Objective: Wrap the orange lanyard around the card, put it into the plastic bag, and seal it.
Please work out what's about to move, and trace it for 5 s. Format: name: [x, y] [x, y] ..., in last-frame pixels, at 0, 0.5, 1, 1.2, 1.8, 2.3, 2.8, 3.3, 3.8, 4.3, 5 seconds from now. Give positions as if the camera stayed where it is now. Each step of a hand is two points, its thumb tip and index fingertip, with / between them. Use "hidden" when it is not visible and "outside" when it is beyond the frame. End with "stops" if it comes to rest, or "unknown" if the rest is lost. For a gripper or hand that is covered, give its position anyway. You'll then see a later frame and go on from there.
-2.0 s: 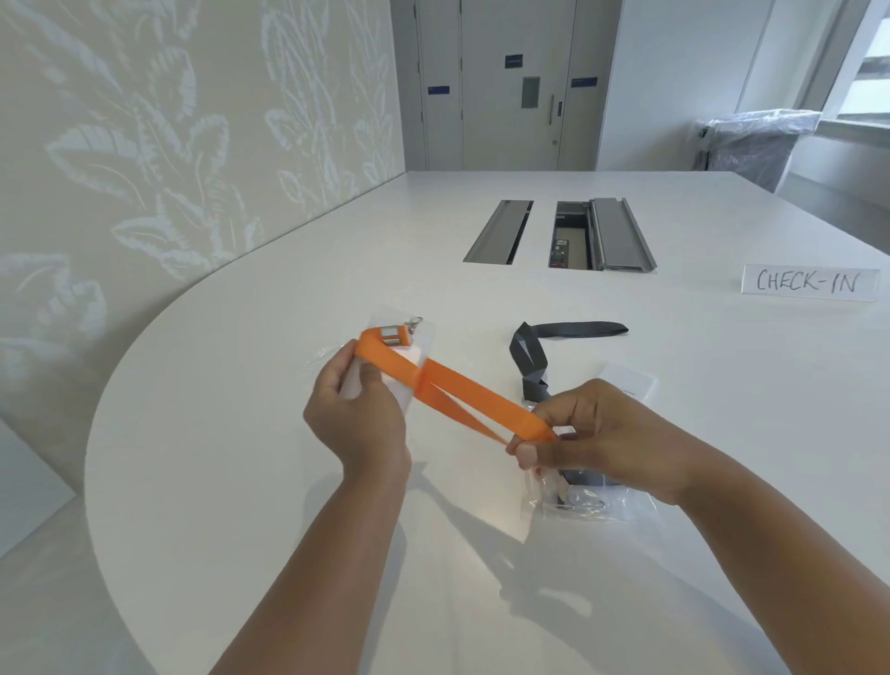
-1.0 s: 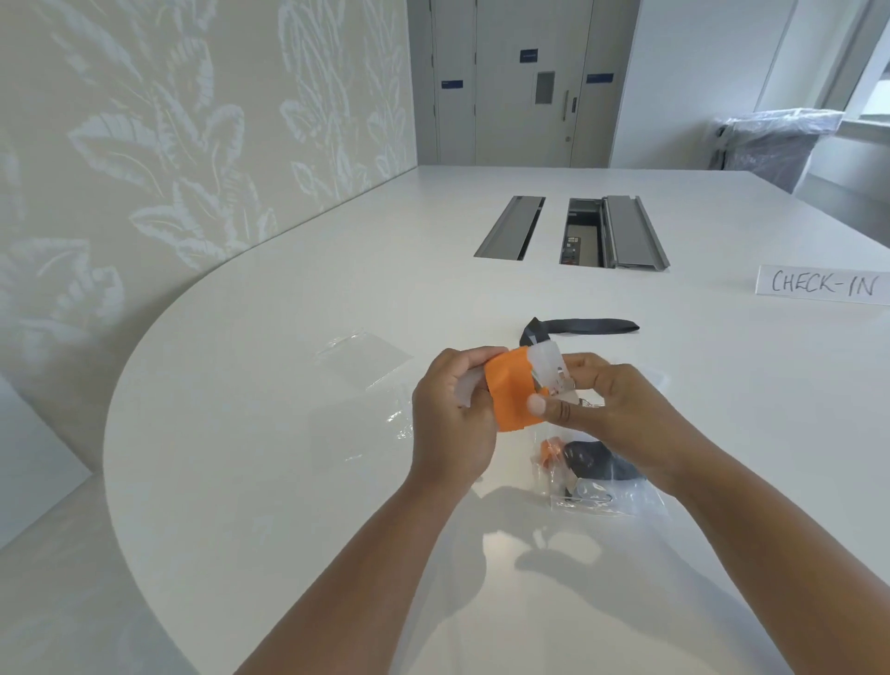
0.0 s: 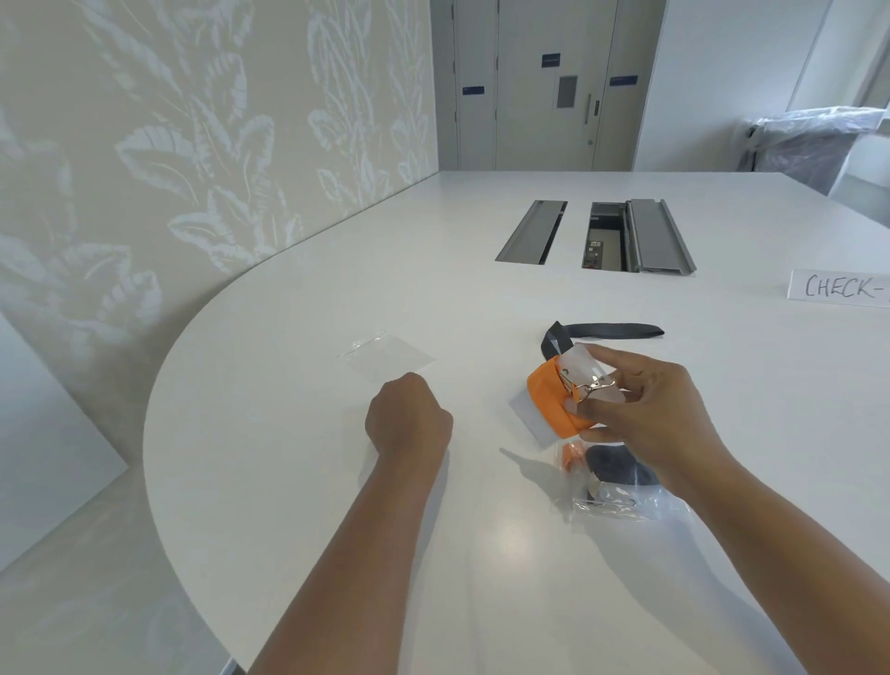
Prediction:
card with orange lanyard: [559, 395] [577, 381] [606, 363] [605, 363] [593, 368] [577, 370] [566, 390] [565, 377] [573, 374] [557, 376] [550, 382]
clear plastic bag: [382, 431] [497, 409] [495, 390] [494, 389] [489, 388] [515, 402] [511, 382] [515, 374] [516, 378] [449, 361] [467, 371]
left hand: [420, 414]/[422, 413] [483, 394]/[497, 393] [534, 425]/[527, 419] [499, 429]/[513, 440] [499, 422]/[513, 407] [516, 389]/[504, 384] [507, 386]/[493, 374] [504, 378]/[504, 367] [515, 390]/[511, 368] [471, 395]/[471, 370] [481, 393]/[456, 361]
right hand: [569, 408]/[576, 348] [585, 389]/[600, 358] [614, 370]/[646, 341] [613, 368]/[648, 339] [601, 373]/[636, 345] [584, 392]/[602, 335] [573, 401]/[598, 387] [564, 391]/[598, 393] [573, 386]/[606, 389] [556, 399]/[596, 397] [548, 406]/[585, 404]

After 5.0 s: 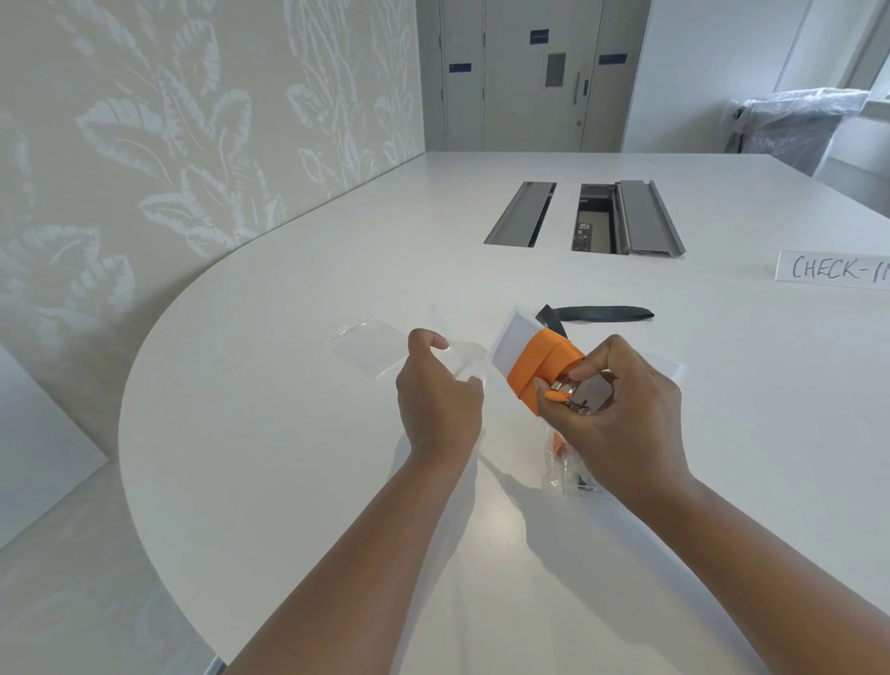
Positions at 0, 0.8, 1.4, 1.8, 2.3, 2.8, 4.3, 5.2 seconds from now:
card with orange lanyard: [541, 366] [529, 369] [562, 364] [570, 344] [566, 353] [525, 339] [534, 328] [520, 337]
clear plastic bag: [456, 356] [494, 355] [548, 347] [553, 321] [555, 341] [518, 334] [535, 325] [519, 337]
left hand: [470, 379]/[445, 346] [495, 372]/[484, 342] [540, 366]/[550, 358] [544, 361]/[515, 363] [578, 394]/[558, 379] [529, 379]/[528, 369] [519, 384]/[519, 379] [511, 375]/[497, 382]
right hand: [539, 391]/[577, 388] [542, 406]/[559, 398] [553, 379]/[593, 320] [569, 359]/[593, 318] [573, 366]/[610, 345] [563, 354]/[569, 326] [586, 367]/[558, 353] [562, 398]/[577, 393]

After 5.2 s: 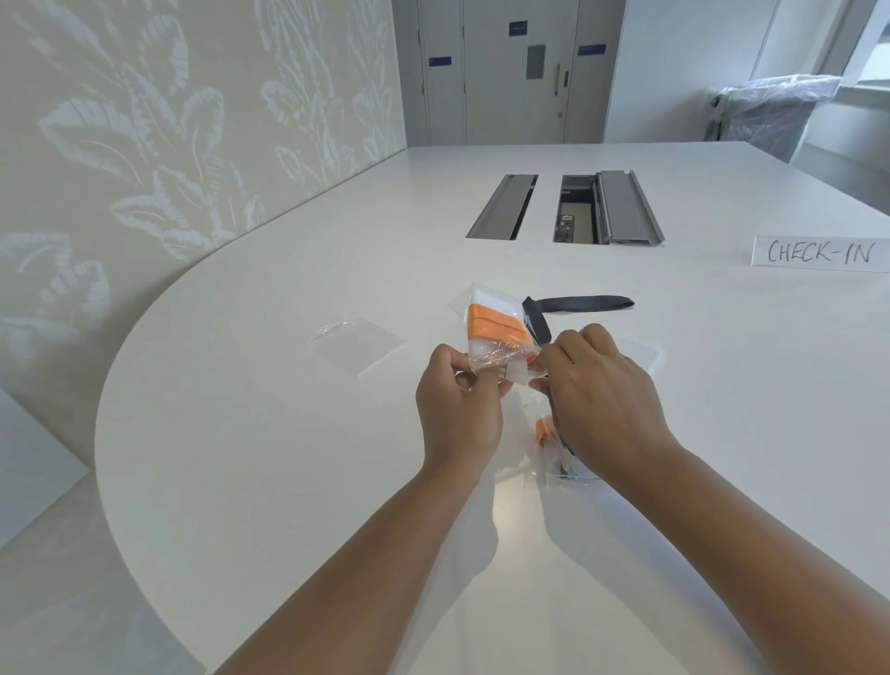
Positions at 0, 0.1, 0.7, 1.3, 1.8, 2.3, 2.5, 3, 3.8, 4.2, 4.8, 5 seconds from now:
card with orange lanyard: [499, 330] [500, 333] [511, 356] [515, 372] [512, 340] [509, 361] [506, 327] [512, 361] [452, 344] [483, 343] [484, 347] [489, 349]
clear plastic bag: [498, 330] [499, 333] [509, 356] [513, 372] [511, 347] [508, 365] [505, 329] [512, 364] [455, 344] [483, 343] [484, 347] [489, 349]
left hand: [491, 368]/[477, 376] [487, 369]/[473, 377] [496, 363]/[499, 361] [490, 374]/[502, 376] [502, 386]/[501, 385] [509, 389]/[511, 378] [503, 385]/[490, 368] [507, 364]/[522, 374] [511, 382]/[507, 368] [532, 391]/[523, 375] [524, 404]/[505, 377] [514, 422]/[505, 396]
right hand: [543, 389]/[557, 383] [544, 394]/[547, 390] [513, 382]/[516, 372] [504, 410]/[507, 411] [534, 385]/[530, 365] [540, 380]/[536, 377] [552, 375]/[537, 358] [557, 367]/[538, 344] [563, 342]/[560, 336] [544, 351]/[547, 336] [554, 357]/[569, 331] [562, 356]/[579, 331]

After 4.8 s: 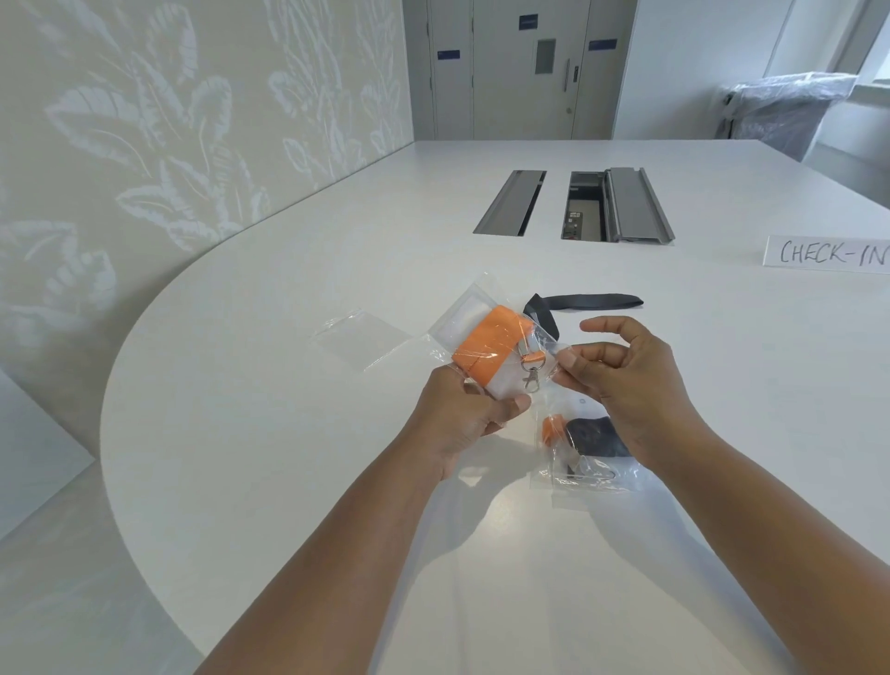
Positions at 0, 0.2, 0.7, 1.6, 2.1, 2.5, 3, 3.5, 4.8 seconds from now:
card with orange lanyard: [492, 344] [498, 346] [517, 328] [494, 325] [488, 336] [483, 331] [489, 328] [495, 333] [487, 326]
clear plastic bag: [492, 344] [498, 346] [518, 329] [494, 325] [489, 336] [484, 331] [490, 328] [498, 333] [491, 325]
left hand: [531, 402]/[513, 374] [521, 420]/[512, 394] [532, 400]/[527, 373] [528, 397]/[513, 351] [526, 389]/[515, 356] [524, 388]/[506, 356] [527, 384]/[505, 349] [537, 388]/[519, 353] [536, 393]/[514, 368]
right hand: [563, 355]/[580, 329] [572, 354]/[589, 330] [586, 343]/[607, 325] [548, 360]/[572, 315] [546, 371]/[553, 358] [555, 347]/[550, 354] [574, 339]/[566, 350] [547, 362]/[543, 368] [533, 367]/[549, 352]

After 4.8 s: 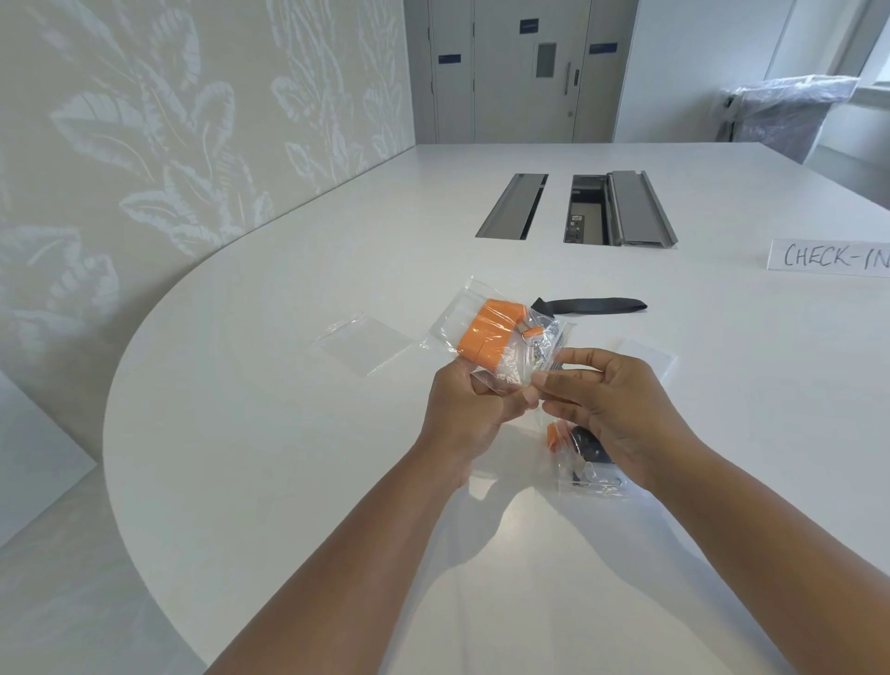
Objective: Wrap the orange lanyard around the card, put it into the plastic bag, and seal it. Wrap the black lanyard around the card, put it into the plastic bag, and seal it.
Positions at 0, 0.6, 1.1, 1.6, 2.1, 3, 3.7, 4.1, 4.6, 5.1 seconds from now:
card with orange lanyard: [494, 334] [510, 305] [566, 311] [639, 360] [617, 363] [597, 368] stops
clear plastic bag: [498, 334] [517, 305] [574, 312] [646, 368] [623, 372] [602, 377] stops
card with black lanyard: [553, 306] [553, 306] [553, 306] [553, 306] [553, 306] [619, 354] [525, 298] [520, 326] [561, 337] [485, 311]
left hand: [541, 398]/[518, 374] [537, 374]/[531, 359] [553, 380]/[539, 365] [558, 439]/[551, 398] [585, 432]/[548, 381] [530, 367]/[529, 377] [505, 346]/[500, 349] [498, 352]/[501, 365] [522, 357]/[521, 382] [451, 332]/[454, 341]
right hand: [538, 373]/[554, 358] [542, 376]/[553, 368] [558, 370]/[566, 378] [571, 366]/[591, 338] [580, 382]/[589, 346] [621, 398]/[613, 346] [523, 347]/[522, 341] [546, 299]/[540, 325] [541, 358]/[519, 353] [503, 390]/[514, 404]

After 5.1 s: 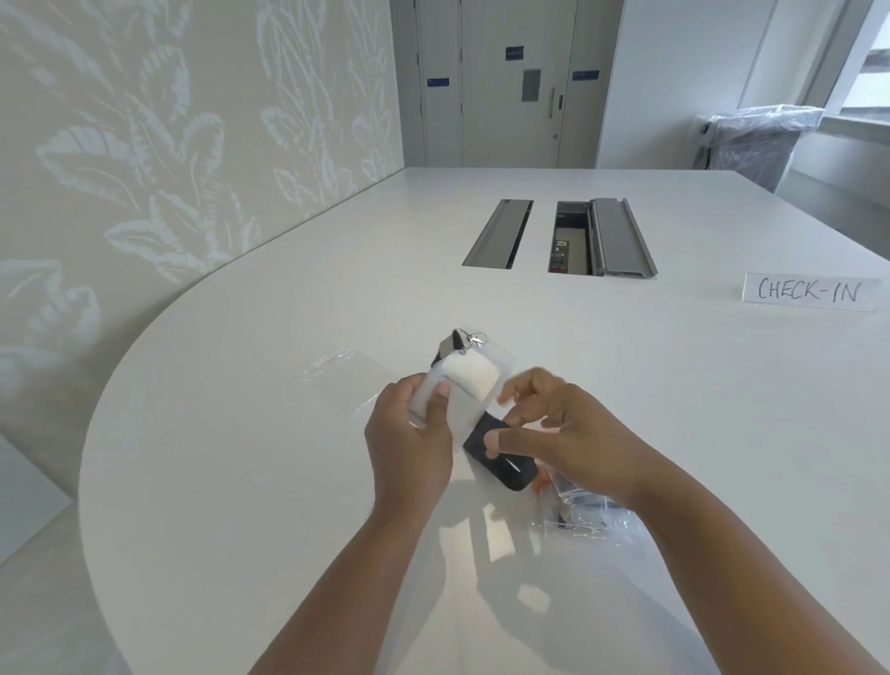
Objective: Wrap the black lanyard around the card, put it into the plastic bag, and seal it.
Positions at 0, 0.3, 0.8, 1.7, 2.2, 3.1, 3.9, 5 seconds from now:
card with black lanyard: [463, 381] [494, 413] [498, 407] [511, 425] [483, 396] [526, 373] [539, 372] [508, 394]
clear plastic bag: [346, 379] [346, 379] [346, 379] [346, 379] [346, 379] [472, 432] [414, 436] [442, 377]
left hand: [434, 379]/[438, 387] [468, 412]/[490, 395] [461, 393]/[470, 387] [475, 392]/[488, 383] [416, 361]/[431, 366] [488, 437]/[442, 417] [480, 429]/[462, 430] [436, 384]/[430, 381]
right hand: [485, 442]/[495, 456] [507, 391]/[493, 393] [547, 408]/[528, 393] [498, 414]/[490, 387] [505, 423]/[517, 423] [533, 390]/[545, 391] [539, 387]/[553, 386] [507, 408]/[519, 371]

